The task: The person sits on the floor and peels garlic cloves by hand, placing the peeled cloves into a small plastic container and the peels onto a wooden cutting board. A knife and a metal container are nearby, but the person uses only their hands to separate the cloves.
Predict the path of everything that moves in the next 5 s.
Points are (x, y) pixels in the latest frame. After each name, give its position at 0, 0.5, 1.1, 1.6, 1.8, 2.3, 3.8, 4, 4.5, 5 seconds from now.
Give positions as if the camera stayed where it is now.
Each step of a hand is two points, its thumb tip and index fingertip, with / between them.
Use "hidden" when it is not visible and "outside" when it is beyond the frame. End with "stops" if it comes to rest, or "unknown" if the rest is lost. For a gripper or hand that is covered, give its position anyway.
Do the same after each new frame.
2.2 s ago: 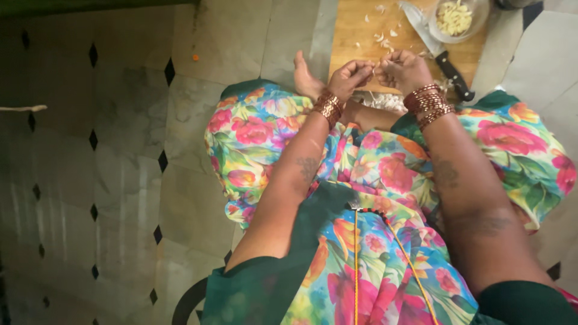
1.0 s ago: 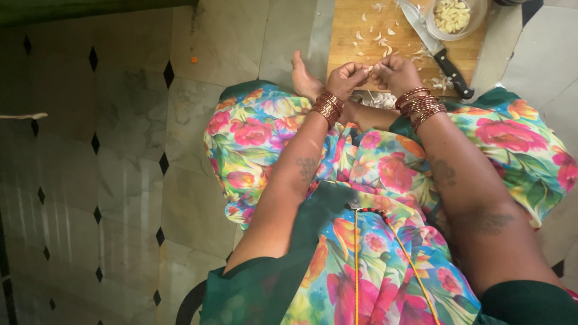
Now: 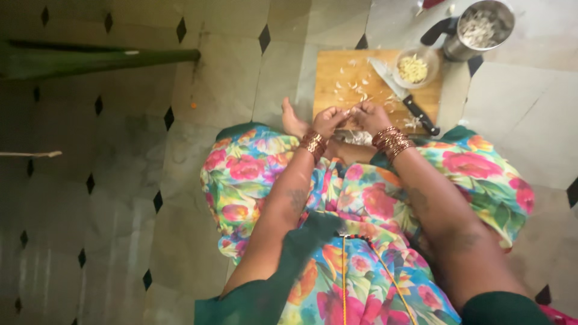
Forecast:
left hand: (345, 113)/(344, 116) (343, 110)/(344, 113) (348, 99)/(357, 97) (348, 108)/(348, 109) (346, 106)/(345, 109) (347, 106)/(347, 107) (355, 106)/(355, 108) stops
right hand: (354, 110)/(352, 113) (348, 114)/(348, 109) (354, 103)/(347, 97) (348, 109)/(344, 106) (349, 107)/(347, 103) (348, 107)/(342, 106) (355, 109)/(356, 108) stops

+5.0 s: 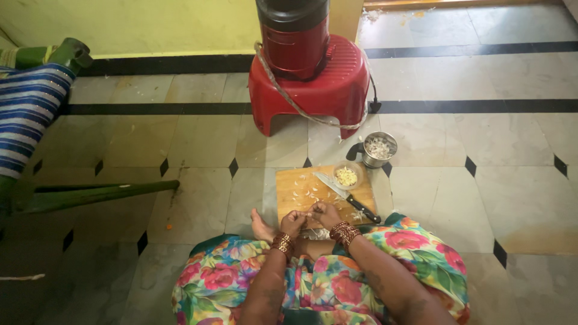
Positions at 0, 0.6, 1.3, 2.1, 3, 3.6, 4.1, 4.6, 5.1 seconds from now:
right hand: (308, 213)/(308, 211) (309, 212)/(308, 212) (318, 202)/(314, 205) (313, 208)/(313, 209) (310, 210)/(310, 209) (309, 212)/(310, 211) stops

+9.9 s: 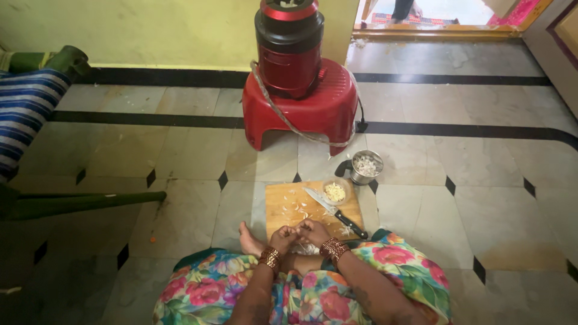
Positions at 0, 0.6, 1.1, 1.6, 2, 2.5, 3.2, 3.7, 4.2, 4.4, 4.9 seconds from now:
garlic clove: (297, 229) (297, 230) (296, 231) (297, 234) (300, 231) (311, 222) (299, 232) (297, 234) stops
right hand: (298, 229)/(296, 229) (297, 229)/(295, 230) (296, 230)/(295, 231) (297, 232)/(296, 232) (299, 228)/(300, 228) (310, 218)/(310, 219) (300, 236)/(298, 230) (300, 238)/(298, 232) (303, 234)/(300, 231) stops

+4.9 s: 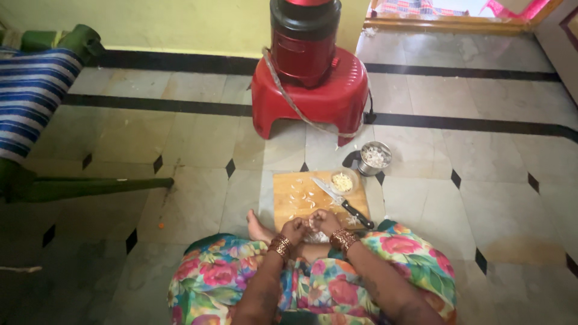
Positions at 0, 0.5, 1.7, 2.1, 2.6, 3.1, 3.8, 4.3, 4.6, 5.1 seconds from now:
garlic clove: (308, 222) (309, 222) (308, 222) (307, 221) (316, 213) (323, 181) (308, 218) (305, 223) stops
left hand: (311, 222)/(312, 222) (310, 223)/(309, 223) (308, 225)/(303, 227) (307, 224)/(302, 225) (299, 221)/(301, 227) (297, 224)/(297, 226) (296, 223)/(296, 220) (300, 227)/(302, 224) (299, 227)/(301, 224) (301, 228)/(298, 228)
right hand: (308, 218)/(307, 217) (307, 219)/(307, 216) (305, 221)/(304, 219) (303, 224)/(301, 221) (318, 207)/(317, 208) (326, 187)/(326, 181) (310, 217)/(310, 214) (307, 221)/(307, 220) stops

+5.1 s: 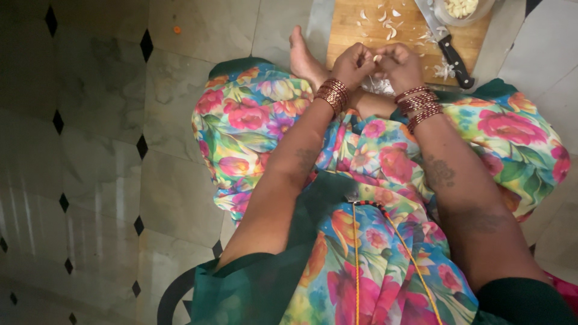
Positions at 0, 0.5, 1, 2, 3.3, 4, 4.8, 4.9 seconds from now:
garlic clove: (377, 58) (375, 57) (395, 47) (431, 24) hidden hidden hidden hidden
left hand: (373, 63)/(368, 61) (366, 58)/(365, 58) (371, 59)/(361, 59) (377, 72)/(374, 68) (358, 67)/(363, 55) (358, 68)/(354, 61) (363, 73)/(367, 59) (363, 73)/(368, 56)
right hand: (381, 57)/(380, 54) (379, 59)/(376, 52) (402, 47)/(400, 41) (432, 27)/(430, 21) (389, 67)/(390, 66) (380, 63)/(383, 62) stops

